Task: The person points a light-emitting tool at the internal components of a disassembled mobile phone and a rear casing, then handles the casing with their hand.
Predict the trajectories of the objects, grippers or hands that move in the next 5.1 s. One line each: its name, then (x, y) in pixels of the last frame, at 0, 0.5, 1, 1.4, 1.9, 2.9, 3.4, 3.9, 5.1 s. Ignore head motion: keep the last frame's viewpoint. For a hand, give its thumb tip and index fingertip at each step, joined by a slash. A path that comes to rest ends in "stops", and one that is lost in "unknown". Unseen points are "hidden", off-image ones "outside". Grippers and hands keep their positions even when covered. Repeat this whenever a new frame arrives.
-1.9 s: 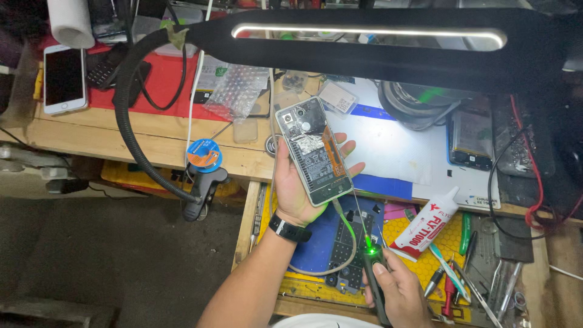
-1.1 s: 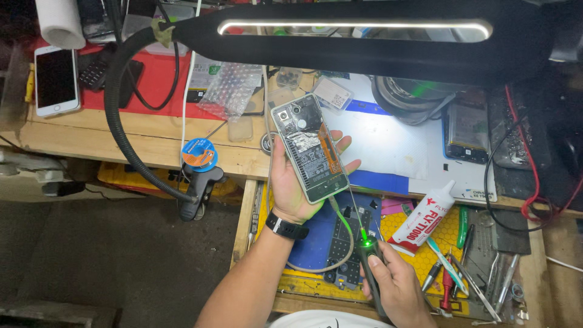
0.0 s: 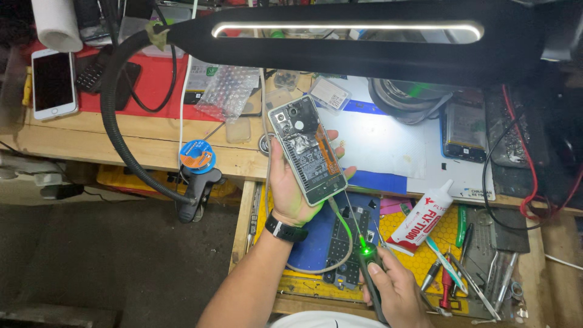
opened smartphone with exposed battery: (308, 150) (306, 150) (310, 152) (318, 151) (318, 147) (321, 145) (321, 145) (324, 146) (326, 147)
left hand: (270, 141)/(319, 126) (268, 139)/(316, 126) (273, 142)/(320, 127) (287, 140)/(330, 128) (282, 142)/(330, 129) (290, 143)/(340, 133) (290, 143)/(340, 133) (293, 143)/(343, 135) (294, 143)/(346, 133)
right hand: (373, 267)/(363, 251) (373, 264)/(363, 252) (378, 264)/(366, 254) (385, 266)/(370, 253) (381, 266)/(369, 251) (384, 267)/(371, 258) (381, 268)/(369, 256) (381, 267)/(367, 264) (376, 258)/(368, 268)

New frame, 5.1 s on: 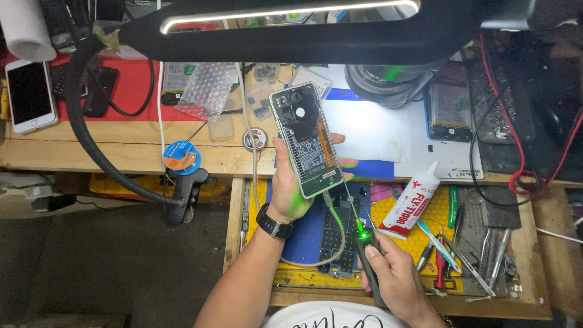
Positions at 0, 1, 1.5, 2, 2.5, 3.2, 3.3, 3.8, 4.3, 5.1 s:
black rotary tool with green light: (369, 258) (368, 255) (368, 256) (367, 254) (368, 255) (367, 256) (366, 253) (366, 251) (365, 248) (370, 242)
right hand: (369, 248)/(361, 258) (371, 246)/(359, 246) (368, 247)/(357, 247) (368, 245)/(358, 250) (367, 245)/(359, 253) (368, 247)/(359, 252) (366, 245)/(358, 251) (366, 242)/(356, 247) (365, 239)/(358, 248) (373, 234)/(359, 229)

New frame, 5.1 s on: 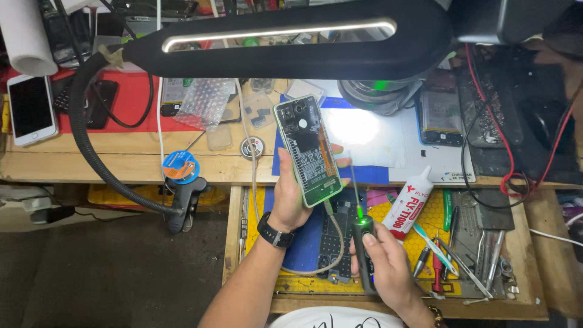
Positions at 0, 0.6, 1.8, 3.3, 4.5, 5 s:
opened smartphone with exposed battery: (308, 150) (315, 172) (300, 160) stops
black rotary tool with green light: (366, 246) (376, 256) (375, 266) (389, 278) (380, 283) (381, 292)
left hand: (278, 148)/(327, 135) (303, 164)/(304, 163) (330, 199)/(332, 171) (173, 274)/(165, 243) (325, 213)/(334, 206) (322, 213)/(333, 211)
right hand: (368, 238)/(355, 234) (372, 250)/(365, 253) (371, 265)/(363, 262) (390, 271)/(378, 267) (370, 289)/(373, 260) (384, 289)/(365, 275)

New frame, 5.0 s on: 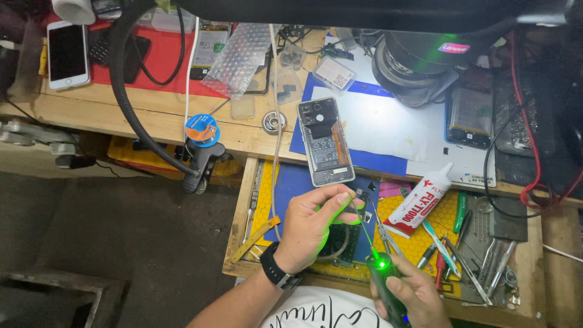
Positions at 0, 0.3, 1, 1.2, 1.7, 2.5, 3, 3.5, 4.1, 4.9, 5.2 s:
black rotary tool with green light: (388, 283) (390, 287) (392, 288) (389, 287) (388, 284) (399, 287) (393, 287) (391, 289) (394, 267) (395, 266) (397, 272)
left hand: (345, 195)/(356, 194) (346, 197)/(356, 195) (348, 201)/(357, 200) (345, 202)/(353, 199) (344, 199)/(349, 198) (349, 197)/(357, 197) (346, 196)/(350, 196) (322, 191)/(327, 209) (334, 202)/(344, 202) (330, 208)/(331, 189) (339, 219)/(340, 211)
right hand: (392, 281)/(374, 266) (403, 279)/(369, 266) (407, 278)/(368, 271) (402, 281)/(370, 267) (398, 280)/(372, 269) (415, 272)/(372, 278) (411, 271)/(368, 275) (409, 277)/(368, 272) (377, 271)/(398, 245) (381, 270)/(404, 248) (381, 279)/(397, 251)

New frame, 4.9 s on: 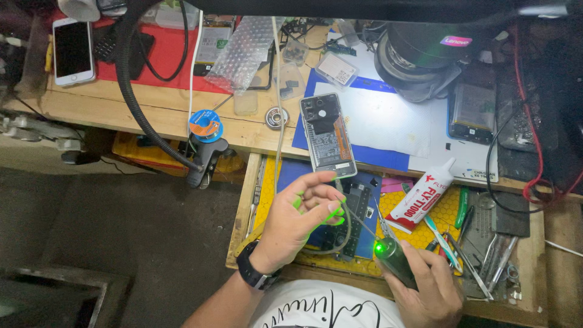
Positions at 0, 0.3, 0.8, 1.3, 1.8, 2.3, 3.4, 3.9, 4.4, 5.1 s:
opened smartphone with exposed battery: (329, 137) (329, 137) (329, 137) (329, 137) (329, 137) (329, 137) (329, 137) (332, 135) (314, 144) (314, 141)
black rotary tool with green light: (396, 261) (398, 267) (409, 267) (418, 265) (426, 254) (414, 255) (430, 270) (387, 246) (379, 260) (374, 259)
left hand: (331, 203)/(332, 184) (340, 214)/(341, 206) (332, 232)/(322, 219) (331, 236)/(323, 222) (307, 212)/(305, 205) (324, 213)/(325, 201) (303, 188)/(307, 186) (331, 163)/(339, 159) (326, 179)/(330, 140) (283, 145)/(330, 136)
right hand: (382, 265)/(405, 243) (381, 274)/(398, 246) (403, 271)/(415, 248) (414, 268)/(425, 246) (421, 262)/(435, 236) (408, 262)/(421, 237) (429, 261)/(420, 239) (395, 228)/(376, 231) (383, 251)/(367, 249) (377, 250)/(363, 239)

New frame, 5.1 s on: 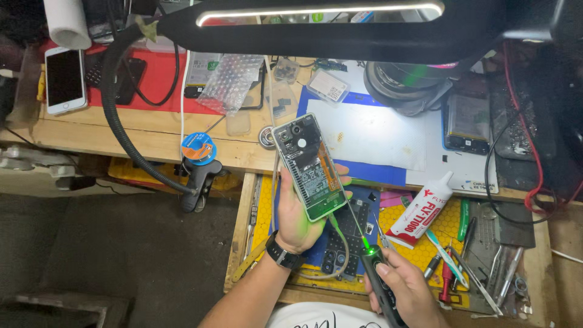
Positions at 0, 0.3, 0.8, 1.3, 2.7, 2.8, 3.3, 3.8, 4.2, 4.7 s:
black rotary tool with green light: (379, 277) (377, 276) (375, 273) (373, 269) (372, 269) (371, 268) (370, 267) (366, 265) stops
left hand: (280, 168)/(328, 156) (277, 169)/(327, 158) (281, 169)/(335, 164) stops
right hand: (382, 268)/(366, 256) (377, 263)/(364, 259) (375, 262)/(362, 256) (371, 257)/(359, 249) (369, 256)/(359, 260) (368, 255)/(358, 259) (368, 252)/(357, 256) (365, 249)/(355, 254) stops

